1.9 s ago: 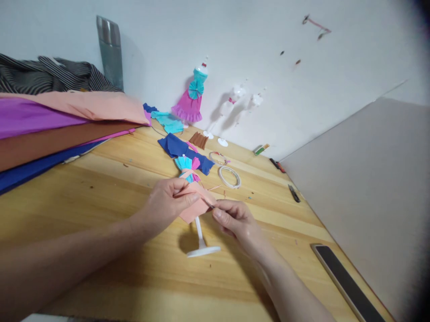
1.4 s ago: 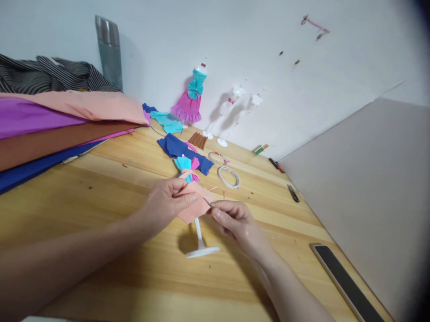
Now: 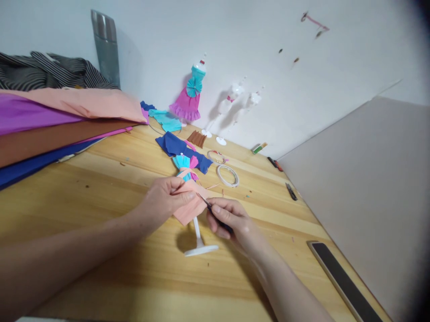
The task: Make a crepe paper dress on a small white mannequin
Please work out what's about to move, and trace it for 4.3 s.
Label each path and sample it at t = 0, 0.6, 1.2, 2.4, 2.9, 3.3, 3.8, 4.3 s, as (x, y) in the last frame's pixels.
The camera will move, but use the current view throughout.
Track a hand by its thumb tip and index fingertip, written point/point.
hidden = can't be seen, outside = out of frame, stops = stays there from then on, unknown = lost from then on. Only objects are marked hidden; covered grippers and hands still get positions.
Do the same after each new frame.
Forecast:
peach crepe paper piece: (190, 203) (190, 207) (190, 207) (190, 208) (190, 208) (191, 215) (192, 218) (191, 218)
blue thread snips: (215, 215) (206, 206) (206, 206) (207, 206) (206, 205) (205, 207) stops
left hand: (200, 195)/(198, 198) (199, 200)/(196, 204) (199, 200)/(195, 204) (199, 201)/(186, 206) (198, 201)/(185, 205) (203, 209)/(191, 211) stops
right hand: (209, 206)/(206, 216) (206, 206)/(209, 220) (208, 208)/(202, 217) (208, 207)/(199, 215) (208, 208)/(195, 208) (205, 211)/(193, 210) (204, 213)/(191, 212) (203, 213)/(192, 214)

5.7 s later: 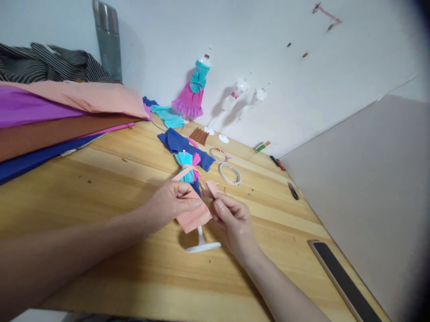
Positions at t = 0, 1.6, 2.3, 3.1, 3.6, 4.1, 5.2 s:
peach crepe paper piece: (193, 211) (204, 152) (212, 146) (218, 150) (222, 149) (218, 147) (192, 141)
blue thread snips: (212, 199) (221, 193) stops
small peach crepe paper offcut: (212, 188) hidden hidden (227, 173) (227, 173) (227, 173) hidden
right hand: (215, 200)/(203, 197) (207, 146)/(210, 145) (219, 145)/(223, 154) (220, 147)/(220, 151) (224, 145)/(225, 151) (221, 146)/(222, 156) (209, 203)/(214, 215)

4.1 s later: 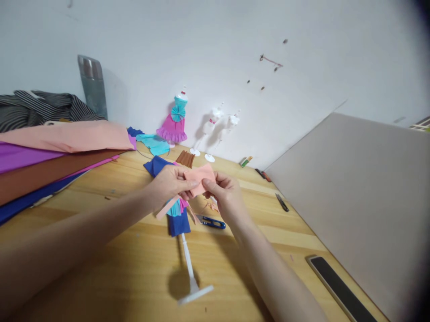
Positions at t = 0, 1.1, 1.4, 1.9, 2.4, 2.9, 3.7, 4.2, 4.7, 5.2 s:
peach crepe paper piece: (200, 179) (174, 178) (174, 220) (176, 235) (173, 241) (175, 243) (172, 247) (173, 244) (172, 239) (169, 243)
small white mannequin with navy skirt and turquoise-pink top: (179, 221) (188, 213) (197, 205) stops
left hand: (202, 183)/(196, 187) (171, 179)/(165, 181) (168, 217)/(161, 228) (160, 230)/(167, 217) (168, 243)/(164, 244) (169, 237)/(159, 249) (165, 237)/(154, 246) (168, 244)/(159, 248) unknown
right hand: (203, 179)/(206, 186) (199, 237)/(205, 252) (192, 219)/(188, 207) (184, 235)/(181, 225) (181, 242)/(174, 228) (181, 242)/(174, 228) (181, 241)/(181, 246) (180, 237)/(182, 239) (181, 234)/(183, 237) (178, 237)/(180, 241)

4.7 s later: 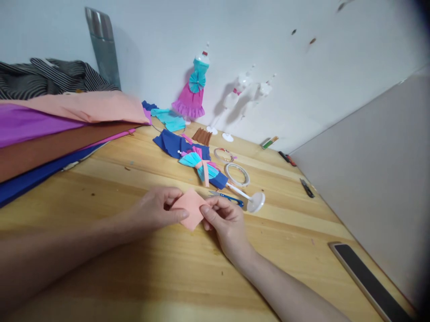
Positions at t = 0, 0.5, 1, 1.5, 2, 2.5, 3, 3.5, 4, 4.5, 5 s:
peach crepe paper piece: (190, 209) (189, 212) (190, 211) (191, 212) (193, 213) (189, 222) (190, 224) (192, 206) (193, 209) (194, 207) (194, 214)
right hand: (200, 205)/(201, 209) (198, 207)/(199, 211) (199, 207)/(199, 210) (203, 207)/(202, 206) (207, 207)/(204, 206) (204, 216)/(197, 220) (203, 216)/(197, 220) (204, 206)/(201, 201) (201, 205)/(203, 214) stops

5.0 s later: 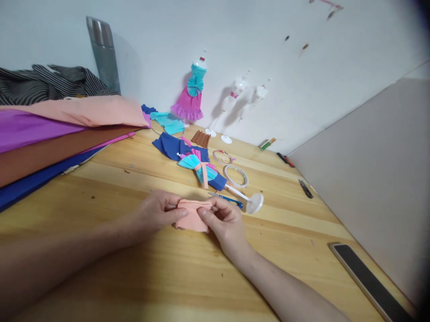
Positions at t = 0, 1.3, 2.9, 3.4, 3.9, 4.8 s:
peach crepe paper piece: (193, 216) (193, 215) (183, 230) stops
turquoise crepe paper sheet: (168, 122) (173, 126) (183, 210) (176, 204) (165, 178) (168, 227)
left hand: (189, 215)/(176, 223) (173, 123)/(172, 124) (188, 168)/(182, 185) (169, 203)/(181, 190) (159, 181)/(167, 171) (163, 221)/(176, 216)
right hand: (198, 208)/(203, 215) (201, 207)/(205, 214) (215, 207)/(206, 205) (212, 202)/(211, 207) (199, 208)/(194, 209) (211, 203)/(210, 207)

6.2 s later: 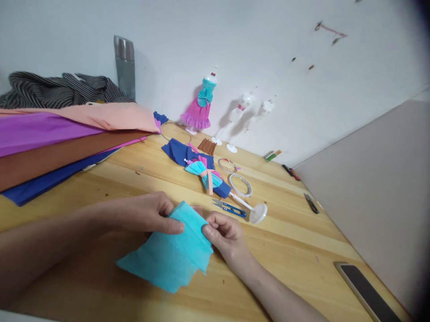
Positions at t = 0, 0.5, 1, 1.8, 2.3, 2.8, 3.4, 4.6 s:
turquoise crepe paper sheet: (173, 250) (158, 292) (167, 262) (176, 232) (181, 229) (175, 249) (171, 248) (165, 257)
left hand: (186, 228)/(161, 237) (163, 267)/(145, 252) (185, 223)/(157, 228) (187, 213)/(192, 212) (190, 220)/(196, 207) (190, 233)/(201, 229) (191, 214)/(194, 217) unknown
right hand: (203, 226)/(208, 237) (209, 219)/(208, 228) (196, 244)/(188, 228) (202, 233)/(198, 207) (208, 218)/(208, 226) (222, 207)/(223, 215) (208, 224)/(209, 224) (212, 228)/(198, 224)

